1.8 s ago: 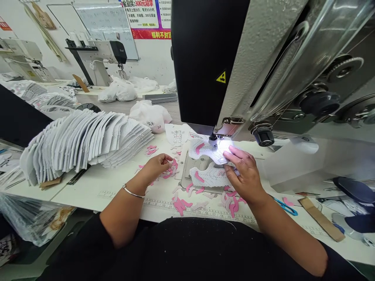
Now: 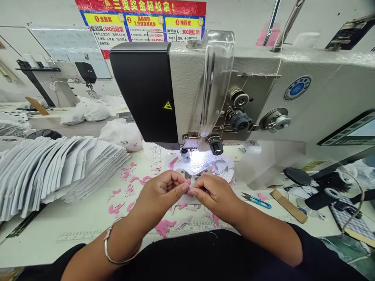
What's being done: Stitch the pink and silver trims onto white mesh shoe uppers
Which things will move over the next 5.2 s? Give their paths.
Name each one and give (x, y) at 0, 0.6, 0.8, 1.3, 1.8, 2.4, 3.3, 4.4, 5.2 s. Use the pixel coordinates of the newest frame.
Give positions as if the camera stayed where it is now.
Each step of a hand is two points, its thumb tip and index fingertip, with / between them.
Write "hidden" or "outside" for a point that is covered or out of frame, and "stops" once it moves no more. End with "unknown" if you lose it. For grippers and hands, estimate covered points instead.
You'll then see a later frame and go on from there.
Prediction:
white mesh shoe upper: (204, 168) (193, 179) (192, 179) (191, 180) (190, 181) (192, 179) (195, 174) (191, 175) (194, 179)
pink curved trim: (189, 187) (189, 165) (189, 166) (189, 166) (189, 166) (190, 164) (192, 162) stops
left hand: (188, 184)/(184, 185) (189, 161)/(186, 163) (189, 163)/(184, 165) (188, 163)/(184, 166) (188, 162)/(185, 165) (192, 161)/(189, 161) (193, 162)/(191, 161) (189, 157)/(190, 158) (192, 162)/(190, 167)
right hand: (192, 189)/(197, 193) (200, 172)/(196, 167) (201, 173)/(194, 167) (202, 172)/(192, 169) (202, 172)/(191, 168) (202, 168)/(193, 167) (205, 165)/(193, 163) (203, 167)/(194, 163) (201, 174)/(191, 164)

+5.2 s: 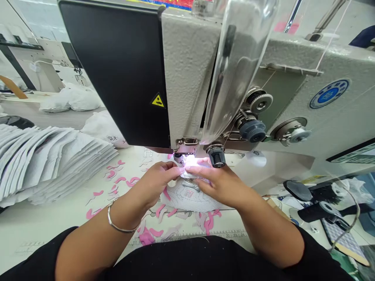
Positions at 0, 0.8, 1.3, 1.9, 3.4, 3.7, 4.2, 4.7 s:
white mesh shoe upper: (186, 189) (180, 187) (177, 188) (180, 177) (182, 172) (182, 172) (184, 171) (182, 182)
pink curved trim: hidden hidden hidden hidden (161, 202) (179, 202) (179, 172) (181, 178)
right hand: (195, 182)/(185, 170) (190, 177)/(187, 167) (191, 175)/(188, 165) (197, 177)/(192, 169) (187, 195)/(184, 187) (183, 203)/(186, 208) (194, 180)/(189, 173) (197, 185)/(187, 182)

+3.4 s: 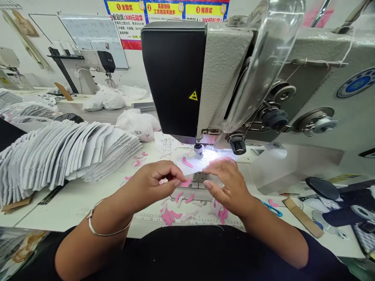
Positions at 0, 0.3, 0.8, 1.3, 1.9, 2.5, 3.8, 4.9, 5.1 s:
white mesh shoe upper: (202, 160) (202, 160) (203, 160) (201, 169) stops
pink curved trim: (185, 183) (200, 184) (199, 161) (200, 166) (200, 165) (201, 165) (204, 159) stops
left hand: (180, 180)/(181, 181) (199, 180)/(197, 177) (199, 157)/(197, 160) (202, 161)/(194, 167) (201, 162)/(194, 166) (200, 161)/(194, 166) (205, 157)/(200, 157) (204, 157)/(199, 161) (205, 157)/(199, 161)
right hand: (206, 180)/(204, 173) (204, 185)/(206, 189) (212, 169)/(207, 162) (214, 174)/(206, 170) (213, 174)/(204, 168) (213, 174)/(204, 168) (216, 165)/(207, 162) (217, 162)/(209, 163) (217, 162)/(209, 162)

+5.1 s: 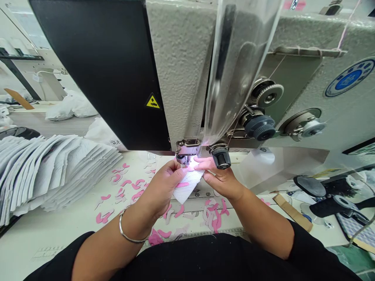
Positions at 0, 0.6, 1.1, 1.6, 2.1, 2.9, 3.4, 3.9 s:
white mesh shoe upper: (187, 183) (185, 177) (187, 169) (193, 168) (191, 165) (185, 163) (192, 189) (184, 185)
left hand: (190, 168)/(184, 173) (186, 168)/(181, 168) (176, 168)/(173, 169) (178, 163)/(171, 166) (180, 160)/(174, 165) (177, 163)/(171, 167) (159, 186)/(172, 190) unknown
right hand: (204, 171)/(195, 173) (203, 172)/(194, 172) (199, 181)/(190, 170) (192, 189)/(187, 170) (192, 182)/(188, 169) (197, 176)/(190, 168) (213, 184)/(208, 192) (215, 186)/(206, 180)

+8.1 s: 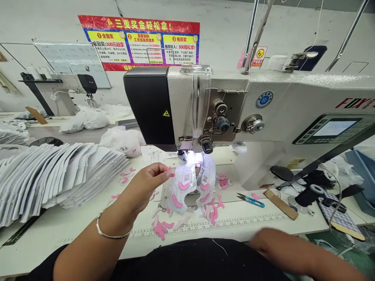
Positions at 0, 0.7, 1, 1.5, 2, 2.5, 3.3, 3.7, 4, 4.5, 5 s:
white mesh shoe upper: (192, 181) (187, 185) (187, 186) (187, 186) (186, 186) (184, 188) (182, 184) stops
pink curved trim: (171, 174) (190, 166) (191, 166) (189, 168) (189, 168) (188, 168) (188, 165) (188, 165) (188, 165) (189, 163) (190, 160)
left hand: (173, 172)/(168, 175) (188, 164)/(183, 167) (188, 165)/(184, 169) (188, 166)/(185, 169) (187, 165)/(182, 165) (189, 167)/(182, 170) (190, 164)/(188, 163) (190, 163)/(189, 162) (190, 163)/(189, 161) (190, 163)/(189, 162) (184, 173)/(187, 172)

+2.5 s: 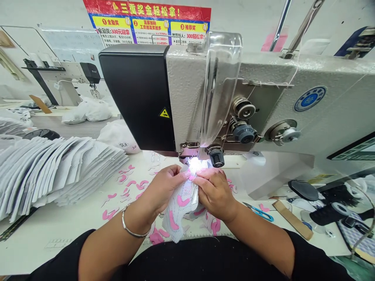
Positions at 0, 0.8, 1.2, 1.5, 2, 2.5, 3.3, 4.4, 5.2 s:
white mesh shoe upper: (185, 198) (183, 194) (184, 193) (185, 193) (186, 193) (185, 192) (177, 187) (181, 181) (183, 185)
pink curved trim: (191, 176) (191, 172) (191, 173) (191, 172) (192, 170) (193, 166) (193, 164) hidden hidden
left hand: (191, 175)/(183, 177) (193, 171)/(191, 170) (193, 171)/(192, 168) (194, 171)/(192, 169) (193, 171)/(193, 169) (185, 183)/(190, 180) (166, 179)/(168, 172) (161, 174)/(164, 180) (174, 171)/(177, 171)
right hand: (200, 184)/(192, 179) (199, 181)/(192, 176) (200, 181)/(193, 176) (200, 180)/(192, 175) (200, 178)/(193, 174) (197, 178)/(191, 170) (193, 179)/(191, 170) (194, 180)/(190, 168) (197, 185)/(192, 174)

